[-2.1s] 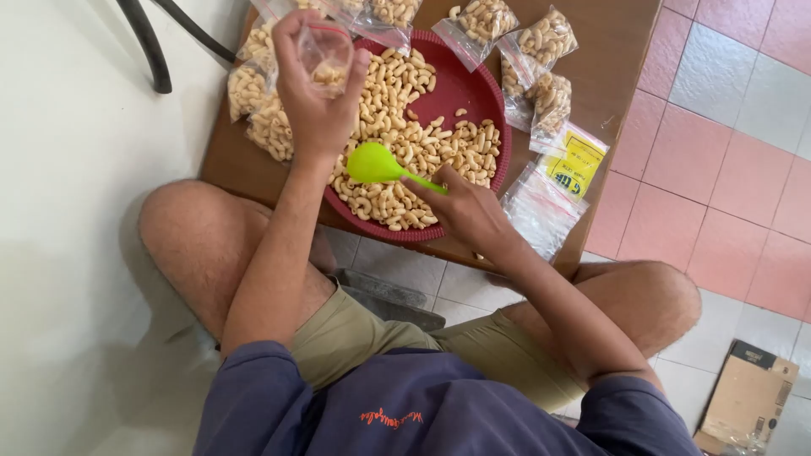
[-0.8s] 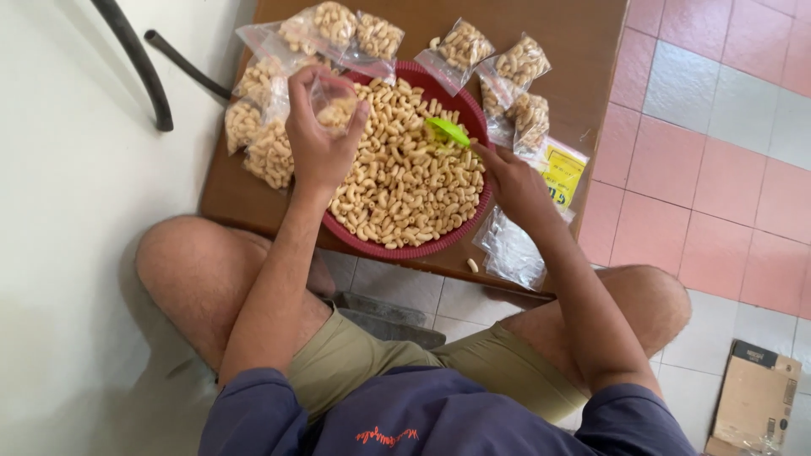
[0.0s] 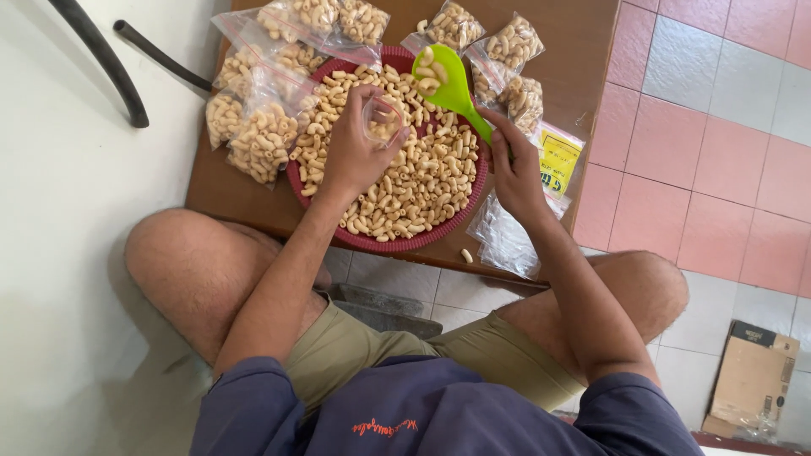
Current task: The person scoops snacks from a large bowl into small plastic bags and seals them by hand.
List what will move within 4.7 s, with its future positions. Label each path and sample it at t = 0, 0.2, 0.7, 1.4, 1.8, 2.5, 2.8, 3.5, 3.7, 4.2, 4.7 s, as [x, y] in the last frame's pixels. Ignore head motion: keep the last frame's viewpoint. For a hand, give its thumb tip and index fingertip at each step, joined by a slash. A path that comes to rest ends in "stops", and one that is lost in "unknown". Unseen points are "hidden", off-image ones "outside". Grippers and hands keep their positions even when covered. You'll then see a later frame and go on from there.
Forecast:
green plastic scoop: [452, 89] [446, 90] [436, 99] [442, 91] [441, 120] [430, 96] [447, 87] [434, 109] [438, 85] [460, 92] [425, 111]
right hand: [497, 132]/[474, 108] [493, 139]/[476, 117] [485, 147]/[469, 124] [490, 144]/[476, 120] [470, 149]/[459, 133] [478, 150]/[463, 127] [486, 142]/[478, 117] [477, 139]/[455, 129] [483, 137]/[466, 113] [488, 138]/[480, 113] [460, 135]/[443, 123]

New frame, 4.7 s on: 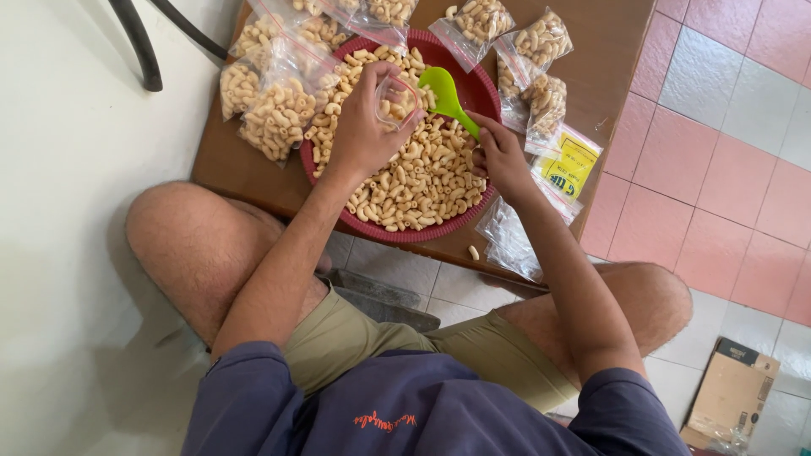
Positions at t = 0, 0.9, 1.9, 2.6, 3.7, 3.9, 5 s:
green plastic scoop: [447, 100] [451, 78] [464, 106] stops
small clear zip bag of snacks: [397, 104] [405, 102] [446, 157] [477, 148] [474, 130] [479, 127] [476, 141]
left hand: [422, 111]/[398, 75] [431, 116]/[408, 80] [484, 151]/[452, 92] [474, 151]/[458, 94] [468, 149]/[456, 104] [470, 149]/[456, 105] [464, 142]/[452, 119]
right hand: [482, 129]/[465, 114] [501, 140]/[486, 111] [456, 180]/[470, 118] [463, 171]/[453, 161] [474, 163]/[460, 149] [483, 149]/[466, 149] [497, 135]/[476, 158]

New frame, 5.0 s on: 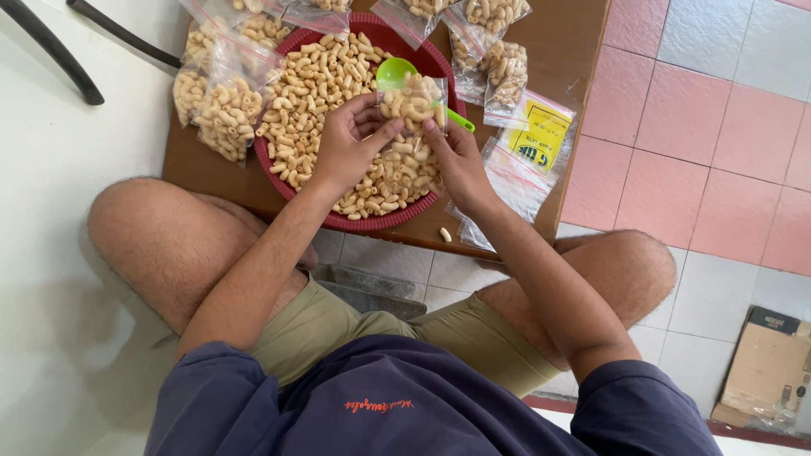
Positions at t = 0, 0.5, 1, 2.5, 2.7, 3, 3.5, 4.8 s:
small clear zip bag of snacks: [412, 118] [409, 123] [405, 127] [423, 131] [433, 137] [460, 127] [458, 118] [366, 120]
left hand: [402, 120]/[391, 99] [401, 115]/[388, 99] [397, 117]/[374, 87] [407, 124]/[407, 124] [425, 125]/[429, 123] [459, 108]/[463, 109] [439, 88]/[442, 93] [352, 107]/[355, 108]
right hand: [424, 109]/[412, 135] [429, 111]/[411, 131] [428, 114]/[413, 136] [423, 126]/[433, 88] [428, 131]/[430, 117] [461, 116]/[464, 111] [479, 103]/[487, 98] [391, 124]/[387, 95]

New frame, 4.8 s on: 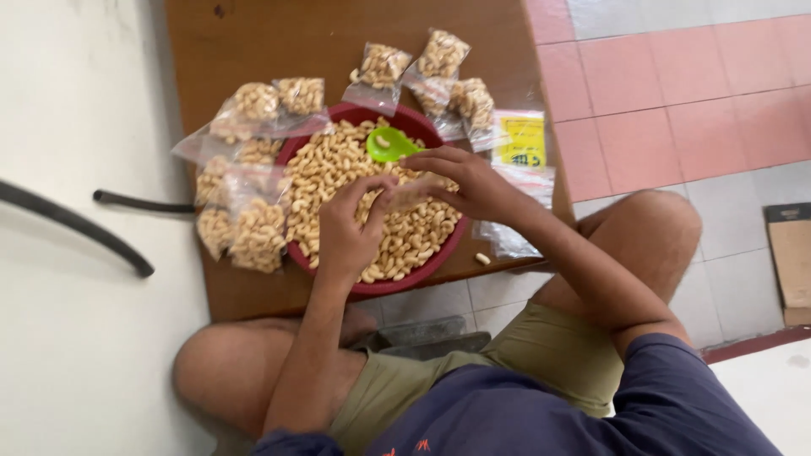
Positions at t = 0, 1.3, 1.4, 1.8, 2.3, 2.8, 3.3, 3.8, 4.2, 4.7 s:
small clear zip bag of snacks: [405, 194] [333, 115] stops
small clear zip bag: hidden [503, 214] [503, 214] [501, 211] [507, 193] [509, 192] [517, 196] [426, 228] [418, 216] [413, 217]
left hand: [395, 188]/[396, 188] [304, 186]/[287, 182] [308, 186]/[291, 182] [314, 188]/[293, 183] [322, 188]/[304, 183] [325, 187]/[305, 182] [338, 190]/[322, 179] [409, 224]/[410, 196] [394, 227]/[392, 231] [398, 234]/[383, 229]
right hand: [419, 189]/[409, 167] [510, 211]/[520, 189] [513, 215]/[516, 197] [519, 205]/[520, 190] [513, 200]/[531, 195] [508, 188]/[532, 172] [517, 186]/[516, 180] [443, 220]/[451, 210] [452, 223]/[469, 200] [450, 214]/[463, 190]

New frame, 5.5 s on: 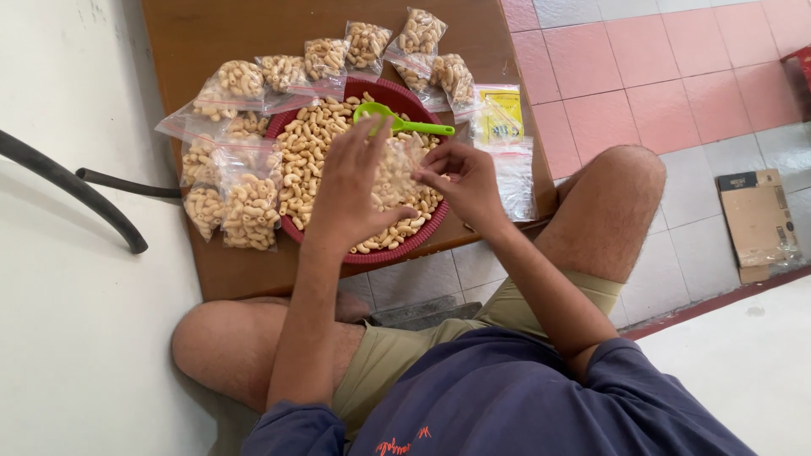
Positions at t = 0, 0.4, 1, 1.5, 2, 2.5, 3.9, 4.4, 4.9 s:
small clear zip bag: [397, 171] [393, 170] [394, 166] [390, 164] [393, 170] [398, 177] [389, 151] [361, 160] [379, 160]
left hand: [419, 215]/[393, 117] [408, 187]/[395, 134] [402, 182]/[391, 133] [405, 189]/[390, 125] [403, 190]/[397, 126] [413, 182]/[406, 129] [348, 144]/[350, 142] [330, 160]/[306, 154] [340, 147]/[345, 149]
right hand: [411, 178]/[421, 163] [420, 159]/[418, 137] [436, 170]/[472, 149] [436, 158]/[466, 153] [408, 184]/[432, 154] [408, 178]/[409, 170] [442, 147]/[441, 147] [421, 168]/[422, 170] [421, 169]/[423, 171]

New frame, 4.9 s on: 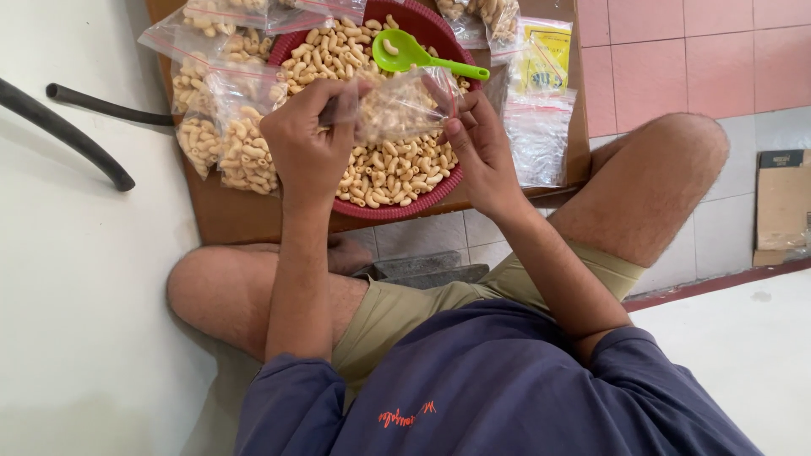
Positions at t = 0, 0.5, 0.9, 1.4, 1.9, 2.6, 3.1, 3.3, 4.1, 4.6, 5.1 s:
green plastic scoop: [413, 56] [413, 56] [413, 56] [413, 56] [408, 56] [403, 56] [404, 47] [422, 63] [407, 57] [388, 56] [422, 10]
small clear zip bag: [399, 106] [394, 108] [409, 115] [393, 112] [325, 95] [330, 96] [341, 95] [348, 95] [356, 97] [357, 103] [344, 87]
left hand: [354, 86]/[360, 89] [337, 72]/[346, 92] [421, 156]/[408, 56] [429, 126]/[385, 78] [350, 90]/[313, 56] [356, 97]/[315, 65] [367, 112]/[326, 72] [372, 110]/[334, 76] [387, 98]/[341, 74] [399, 98]/[347, 59] [373, 86]/[336, 46]
right hand: [449, 122]/[450, 124] [450, 129]/[451, 130] [428, 140]/[416, 135] [460, 79]/[452, 57] [445, 74]/[437, 54] [440, 67]/[426, 49] [452, 64]/[439, 49] [454, 72]/[452, 70] [460, 86]/[454, 61] [458, 91]/[449, 60] [478, 54]/[471, 26]

